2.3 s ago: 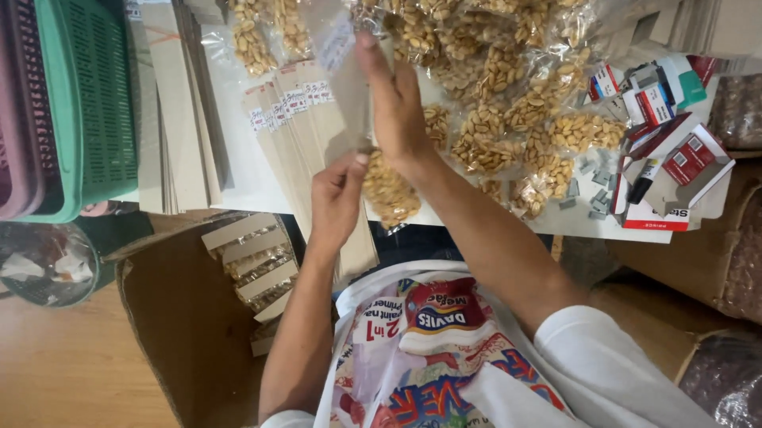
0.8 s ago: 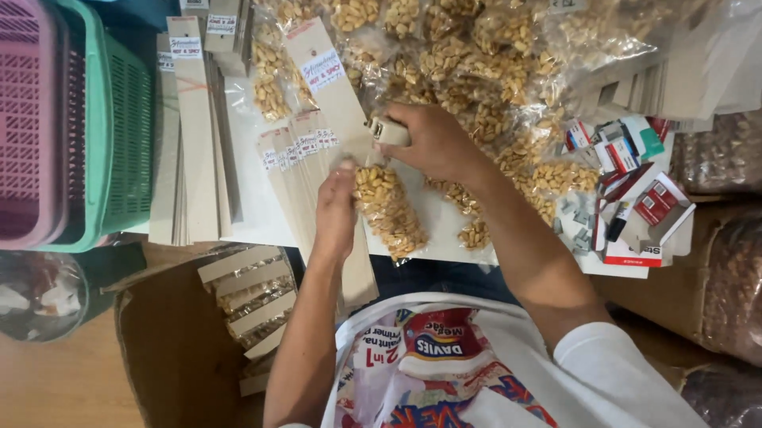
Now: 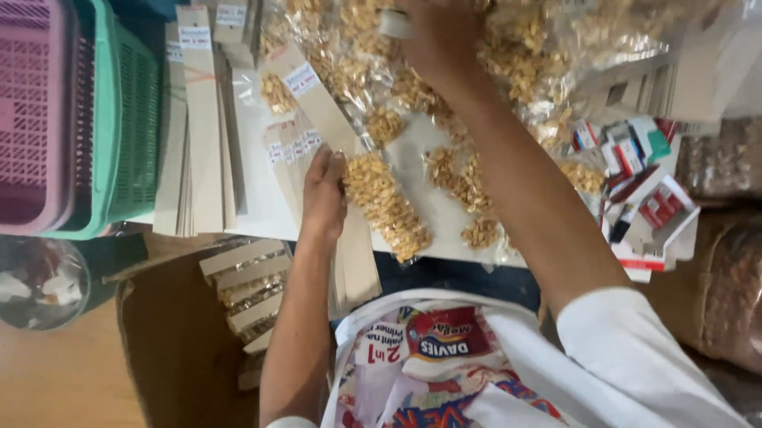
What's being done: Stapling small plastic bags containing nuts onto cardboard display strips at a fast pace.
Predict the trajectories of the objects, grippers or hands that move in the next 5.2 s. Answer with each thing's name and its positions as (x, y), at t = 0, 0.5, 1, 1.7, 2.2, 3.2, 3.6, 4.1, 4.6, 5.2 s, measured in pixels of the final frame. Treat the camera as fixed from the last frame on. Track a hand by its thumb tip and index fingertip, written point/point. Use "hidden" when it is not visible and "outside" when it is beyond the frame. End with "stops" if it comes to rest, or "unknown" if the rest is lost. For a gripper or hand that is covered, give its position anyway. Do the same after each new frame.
beige stapler: (395, 24) (412, 147) (428, 260) (385, 141) (388, 75) (402, 115) (429, 75) (428, 115) (409, 92) (437, 37)
cardboard display strip: (337, 140) (352, 143) (353, 151) (360, 138) (362, 145) (367, 143) (390, 155) (382, 147) (398, 134) (403, 138)
small bag of nuts: hidden hidden hidden hidden hidden (368, 150) (398, 159) (404, 165) (410, 170) (414, 171)
left hand: (340, 154)/(327, 139) (340, 153)/(339, 137) (342, 153)/(343, 136) (335, 147)/(356, 136) (360, 155)/(365, 185) (334, 131)/(360, 126) (372, 147)/(381, 171) (371, 147)/(379, 163) (391, 153)/(393, 159) (396, 149)/(395, 166)

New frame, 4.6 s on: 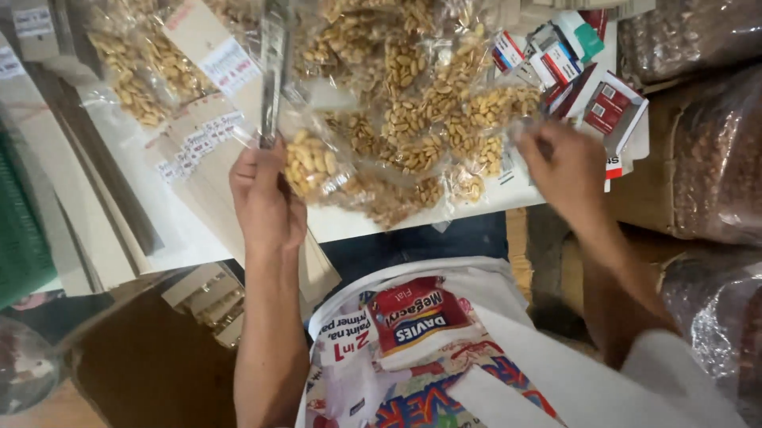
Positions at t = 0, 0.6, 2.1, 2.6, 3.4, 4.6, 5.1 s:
beige stapler: (273, 71) outside (243, 59) (271, 74) outside hidden (445, 89)
cardboard display strip: (280, 125) (287, 128) (246, 129) (257, 137) (258, 139) outside (187, 293)
small bag of nuts: (310, 160) (312, 161) (283, 151) (275, 152) (267, 143) outside hidden
left hand: (280, 148)/(286, 154) (281, 144)/(286, 163) (239, 137)/(252, 176) (242, 133)/(256, 167) (225, 126)/(223, 115) outside (241, 285)/(241, 270)

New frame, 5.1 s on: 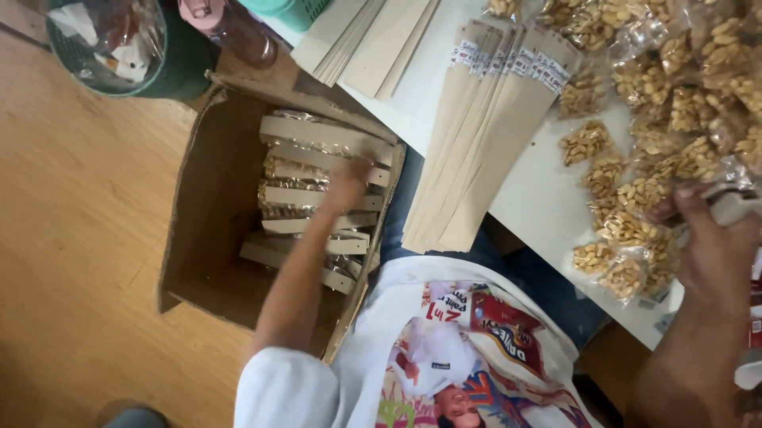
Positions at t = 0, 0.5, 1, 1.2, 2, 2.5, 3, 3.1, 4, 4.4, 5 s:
beige stapler: (726, 208) outside outside outside (718, 158) (645, 113) (631, 157) (637, 156) outside (607, 163) (611, 115)
cardboard display strip: (324, 138) (340, 137) stops
cardboard display strip: hidden hidden (508, 132) (487, 129) (494, 92) (539, 17) (631, 60) (636, 62) (674, 24) outside (620, 38)
small bag of nuts: hidden hidden hidden hidden hidden hidden (569, 178) (579, 181) (541, 159) (527, 151) hidden
left hand: (359, 173)/(370, 163) (415, 185)/(413, 170) (472, 217)/(461, 182) (446, 210)/(431, 178) (453, 204)/(440, 192) (487, 145)/(492, 120) (561, 129)/(581, 131) (583, 159)/(593, 134) (597, 154)/(591, 124) (523, 121)/(516, 138) (575, 129)/(564, 158)
right hand: (679, 190)/(679, 188) outside outside (747, 38)/outside (681, 144)/(712, 126) (618, 129)/(635, 124) (598, 170)/(633, 142) (604, 167)/(636, 137) outside/(684, 94) (614, 170)/(632, 153) (581, 113)/(589, 110)

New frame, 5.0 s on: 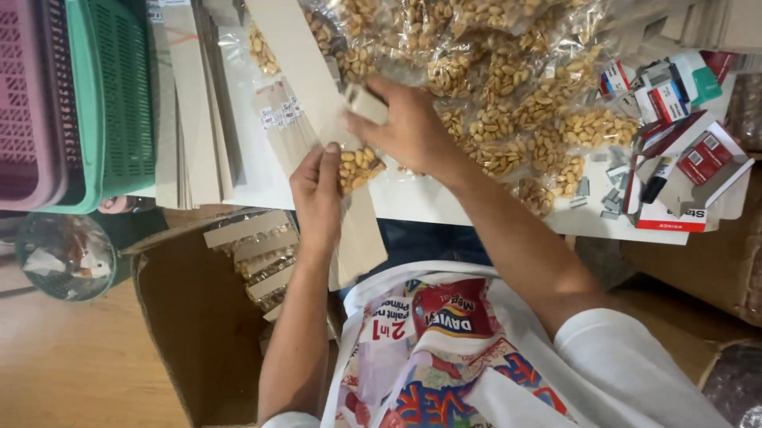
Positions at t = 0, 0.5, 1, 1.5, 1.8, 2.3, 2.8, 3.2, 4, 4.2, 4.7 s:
beige stapler: (366, 106) (339, 127) (373, 145) (369, 64) (366, 77) (371, 112) (369, 60) (442, 48) (389, 77) (393, 73) (440, 135)
cardboard display strip: (300, 65) (240, 84) (310, 63) (301, 70) (320, 65) (304, 81) (305, 76) (333, 68) (341, 85) (348, 77) (301, 88)
small bag of nuts: (358, 165) (339, 191) hidden hidden hidden hidden hidden hidden hidden hidden hidden
small bag of nuts: hidden hidden (363, 179) (367, 162) (374, 171) (364, 179) hidden hidden hidden hidden hidden
small bag of nuts: hidden hidden hidden hidden hidden (392, 156) (367, 162) (392, 167) hidden hidden hidden
left hand: (333, 142)/(347, 165) (315, 188)/(315, 186) (317, 145)/(335, 133) (341, 149)/(353, 171) (354, 166)/(366, 168) (325, 150)/(328, 138) (339, 151)/(350, 174) (368, 150)/(376, 173) (358, 148)/(359, 181) (375, 165)/(381, 175) (324, 144)/(324, 131)
right hand: (338, 122)/(349, 112) (337, 146)/(329, 134) (381, 160)/(360, 134) (343, 69)/(341, 82) (347, 76)/(346, 97) (358, 138)/(350, 111) (348, 53)/(342, 83) (418, 54)/(429, 59) (368, 84)/(364, 91) (380, 58)/(371, 101) (427, 146)/(427, 133)

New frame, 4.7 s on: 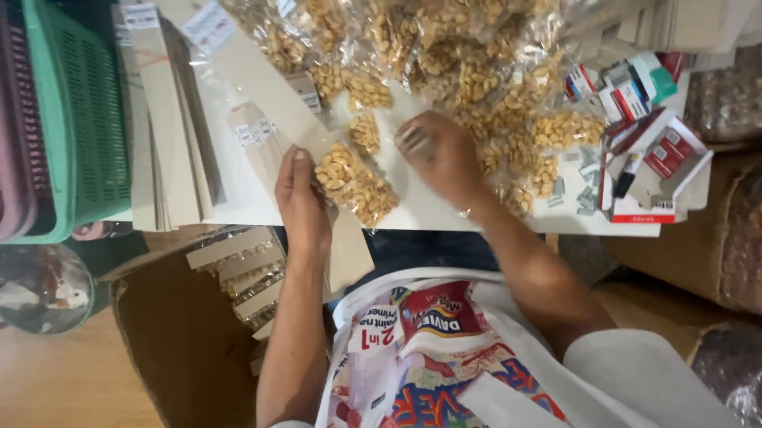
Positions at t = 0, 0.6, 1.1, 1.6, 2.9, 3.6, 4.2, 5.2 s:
beige stapler: (417, 141) (355, 74) (343, 64) (354, 96) (322, 80) (418, 47) (332, 33) (323, 50)
cardboard display strip: (276, 101) (309, 101) (262, 98) (298, 99) (294, 109) (307, 110) (315, 120) (318, 123)
left hand: (302, 156)/(302, 142) (318, 149)/(326, 182) (303, 151)/(308, 176) (289, 136)/(324, 128) (301, 131)/(318, 151) (306, 125)/(306, 135) (301, 127)/(309, 158) (257, 121)/(297, 101)
right hand: (405, 153)/(404, 141) (331, 83)/(333, 93) (337, 61)/(345, 30) (335, 113)/(345, 84) (306, 98)/(312, 82) (420, 34)/(427, 22) (300, 45)/(308, 62) (309, 76)/(306, 61)

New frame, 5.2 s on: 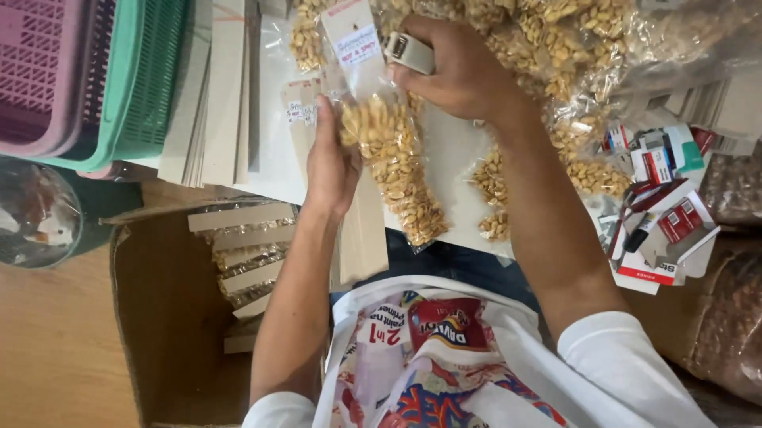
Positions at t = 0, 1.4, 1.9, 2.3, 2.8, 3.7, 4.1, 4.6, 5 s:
beige stapler: (408, 52) (541, 169) (377, 182) (423, 250) (429, 247) (454, 128) (464, 72) (403, 133) (462, 128)
cardboard display strip: (379, 119) (223, 244) (267, 245) stops
cardboard display strip: hidden hidden (362, 157) (364, 165) (348, 159) (364, 77) (356, 70) (305, 70) (307, 59)
small bag of nuts: hidden hidden (415, 140) (435, 188) (421, 210) (411, 190) (400, 174) (368, 186) (369, 163)
small bag of nuts: hidden hidden (463, 129) (463, 129) (463, 129) hidden hidden hidden (440, 128)
left hand: (327, 103)/(364, 93) (234, 251)/(246, 245) (376, 245)/(362, 215) (384, 253)/(351, 223) (331, 253)/(326, 252) (393, 170)/(402, 154) (377, 158)/(385, 155) (351, 179)/(353, 173) (354, 142)/(355, 160)
right hand: (388, 73)/(389, 58) (529, 137)/(525, 140) (394, 181)/(383, 160) (427, 227)/(421, 221) (438, 233)/(430, 231) (415, 143)/(431, 115) (429, 84)/(414, 80) (393, 130)/(386, 122) (435, 144)/(439, 125)

